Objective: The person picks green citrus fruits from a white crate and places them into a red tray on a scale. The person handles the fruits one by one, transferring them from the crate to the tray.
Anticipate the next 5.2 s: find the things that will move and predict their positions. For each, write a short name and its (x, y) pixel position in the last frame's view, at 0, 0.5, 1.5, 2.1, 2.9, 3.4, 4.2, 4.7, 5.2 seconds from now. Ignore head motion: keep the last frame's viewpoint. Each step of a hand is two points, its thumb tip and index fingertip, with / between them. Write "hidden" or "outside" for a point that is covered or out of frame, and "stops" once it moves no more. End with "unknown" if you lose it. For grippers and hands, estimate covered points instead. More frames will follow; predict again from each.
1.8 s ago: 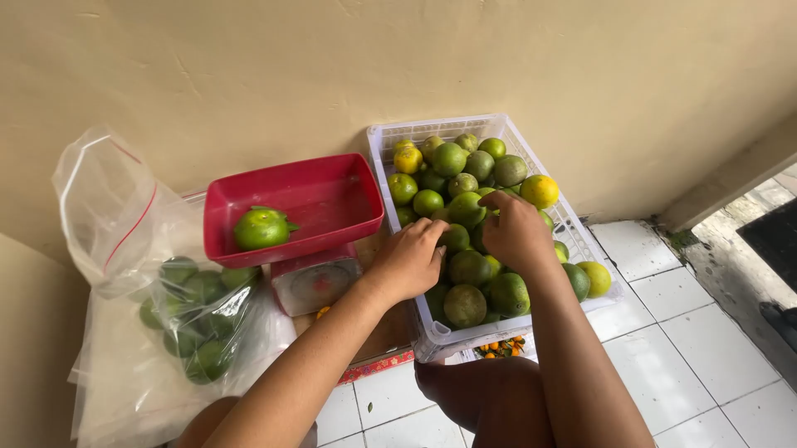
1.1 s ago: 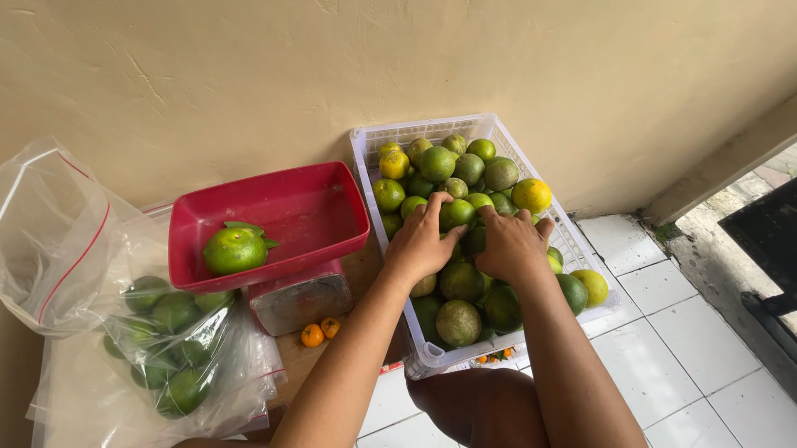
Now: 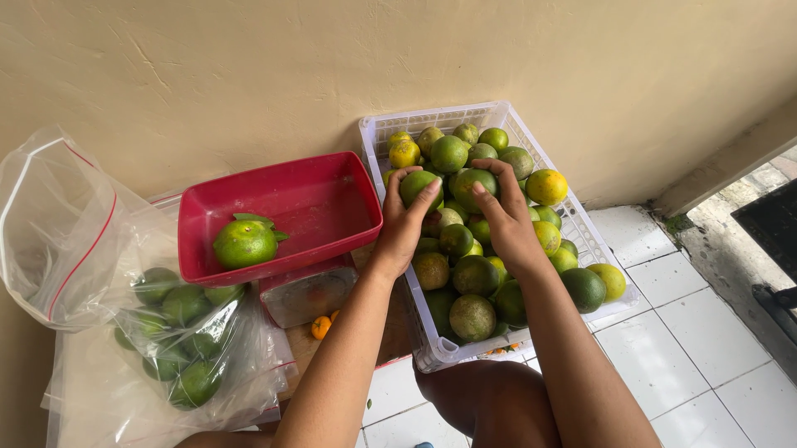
bright green citrus fruit: (420, 189) (425, 188) (431, 194) stops
green citrus fruit with orange spot: (473, 189) (480, 195) (482, 196) (477, 205) (482, 202) (484, 196) (483, 209) (484, 197) (490, 198)
left hand: (433, 180)/(417, 168) (437, 182)/(423, 176) (459, 205)/(432, 168) (427, 175)/(440, 174) (460, 210)/(431, 171) (439, 181)/(426, 180) (450, 186)/(431, 175) (452, 200)/(423, 173) (458, 199)/(434, 178)
right hand: (481, 180)/(478, 160) (453, 209)/(480, 170) (488, 179)/(482, 173) (486, 183)/(474, 181) (465, 190)/(479, 183) (464, 192)/(489, 169) (502, 184)/(474, 188) (474, 194)/(481, 175) (466, 195)/(480, 180)

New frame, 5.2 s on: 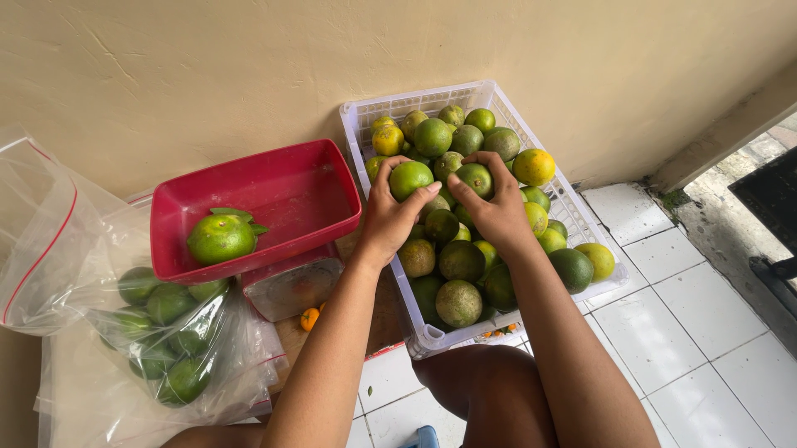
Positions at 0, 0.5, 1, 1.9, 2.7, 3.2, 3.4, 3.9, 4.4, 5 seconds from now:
bright green citrus fruit: (411, 182) (415, 187) (418, 189) (411, 178) (428, 179) stops
green citrus fruit with orange spot: (472, 182) (471, 195) (470, 198) (481, 183) (474, 176) (472, 172) (471, 165) (483, 160) (275, 174) (207, 186)
left hand: (438, 184)/(414, 163) (408, 163)/(424, 171) (396, 163)/(424, 175) (439, 183)/(395, 164) (439, 195)/(412, 158) (442, 194)/(422, 161) (455, 196)/(438, 154) (442, 226)/(464, 143) (162, 205)/(179, 151) (180, 237)/(178, 192)
right hand: (447, 179)/(462, 163) (492, 162)/(458, 175) (492, 162)/(458, 177) (486, 157)/(485, 160) (468, 161)/(482, 146) (465, 164)/(484, 145) (459, 165)/(481, 138) (475, 161)/(493, 124) (248, 205)/(280, 141) (185, 207)/(214, 168)

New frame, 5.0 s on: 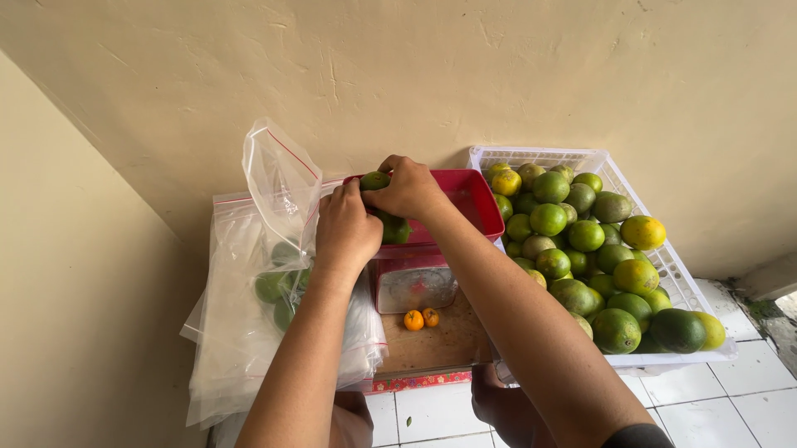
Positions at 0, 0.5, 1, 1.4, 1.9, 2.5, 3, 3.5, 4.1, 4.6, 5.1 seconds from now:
bright green citrus fruit: (548, 219) (548, 219) (548, 219) (548, 219) (548, 219) (551, 218) (547, 216) (530, 211) stops
large dull green citrus fruit: (570, 297) (570, 297) (570, 297) (570, 297) (570, 297) (570, 293) (594, 240) (596, 218) (590, 220) (583, 225) (576, 231)
left hand: (356, 220)/(357, 186) (359, 222)/(360, 186) (377, 213)/(373, 179) (487, 221)/(512, 192) (556, 272)/(579, 259) (559, 224)/(565, 206) (562, 215)/(549, 200) (524, 190)/(540, 191) (566, 218)/(544, 195) (540, 193)/(552, 198) (543, 198)/(537, 194)
right hand: (359, 198)/(380, 175) (357, 204)/(375, 184) (392, 196)/(398, 168) (535, 200)/(544, 187) (566, 288)/(572, 271) (552, 301)/(569, 273) (595, 218)/(591, 222) (580, 201)/(595, 207) (621, 199)/(594, 203) (608, 204)/(589, 203) (557, 251)/(575, 209)

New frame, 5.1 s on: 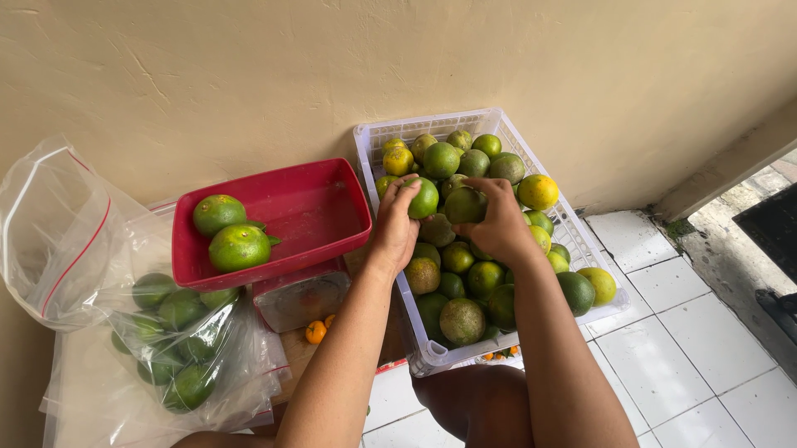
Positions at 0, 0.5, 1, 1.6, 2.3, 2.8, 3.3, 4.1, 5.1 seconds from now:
large dull green citrus fruit: (466, 207) (455, 224) (476, 191) (474, 197) (471, 195) (485, 194) (482, 197) (482, 200) (478, 183)
left hand: (420, 178)/(418, 173) (440, 193)/(421, 170) (416, 178)/(410, 160) (402, 171)/(427, 170) (430, 181)/(405, 174) (435, 184)/(409, 170) (434, 184)/(419, 170) (424, 207)/(417, 188) (484, 215)/(464, 157)
right hand: (450, 231)/(465, 181) (448, 256)/(451, 202) (451, 207)/(477, 162) (497, 170)/(476, 169) (468, 174)/(478, 169) (487, 164)/(487, 169) (491, 164)/(479, 175) (504, 166)/(482, 177) (486, 148)/(487, 151)

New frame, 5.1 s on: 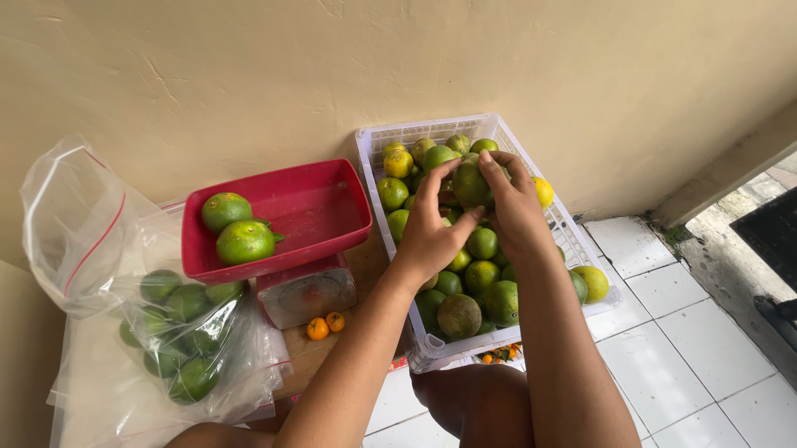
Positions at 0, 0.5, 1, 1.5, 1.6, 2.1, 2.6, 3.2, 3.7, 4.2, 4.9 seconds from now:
large dull green citrus fruit: (473, 182) (427, 170) (312, 184) (290, 193) (286, 200) (278, 201) stops
left hand: (479, 211)/(460, 156) (411, 205)/(408, 145) (260, 192)/(240, 172) (254, 225)/(235, 200) (246, 226)/(233, 200) (241, 229)/(233, 201) (252, 229)/(238, 203) (270, 240)/(249, 202) (273, 240)/(249, 201) (291, 225)/(269, 184) (418, 217)/(443, 186)
right hand: (481, 148)/(483, 151) (397, 180)/(438, 146) (291, 210)/(316, 153) (284, 219)/(290, 173) (281, 223)/(285, 177) (281, 222)/(284, 174) (292, 217)/(283, 179) (288, 211)/(282, 192) (295, 219)/(285, 199) (308, 211)/(301, 194) (448, 191)/(447, 178)

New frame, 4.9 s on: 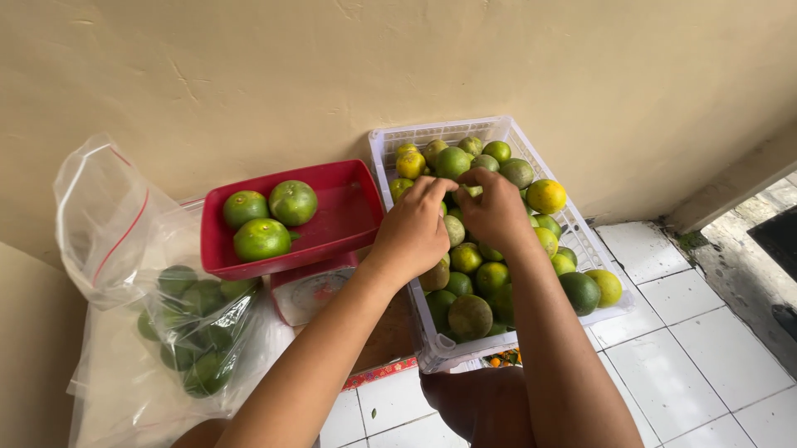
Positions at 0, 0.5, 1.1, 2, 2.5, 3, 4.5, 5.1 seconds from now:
bright green citrus fruit: (432, 210) (432, 210) (432, 208) (429, 198) (427, 195) stops
mottled green citrus fruit: hidden hidden hidden (468, 212) (491, 208) (476, 212) (477, 184) (483, 186)
left hand: (430, 219)/(455, 189) (425, 242)/(423, 213) (435, 222)/(418, 196) (417, 170)/(429, 176) (449, 204)/(408, 184) (447, 200)/(426, 167) (458, 197)/(415, 177) (436, 179)/(426, 164)
right hand: (460, 194)/(459, 180) (463, 230)/(459, 198) (482, 250)/(481, 233) (452, 196)/(457, 197) (481, 208)/(483, 197) (464, 232)/(481, 199) (462, 186)/(479, 158) (465, 183)/(486, 170)

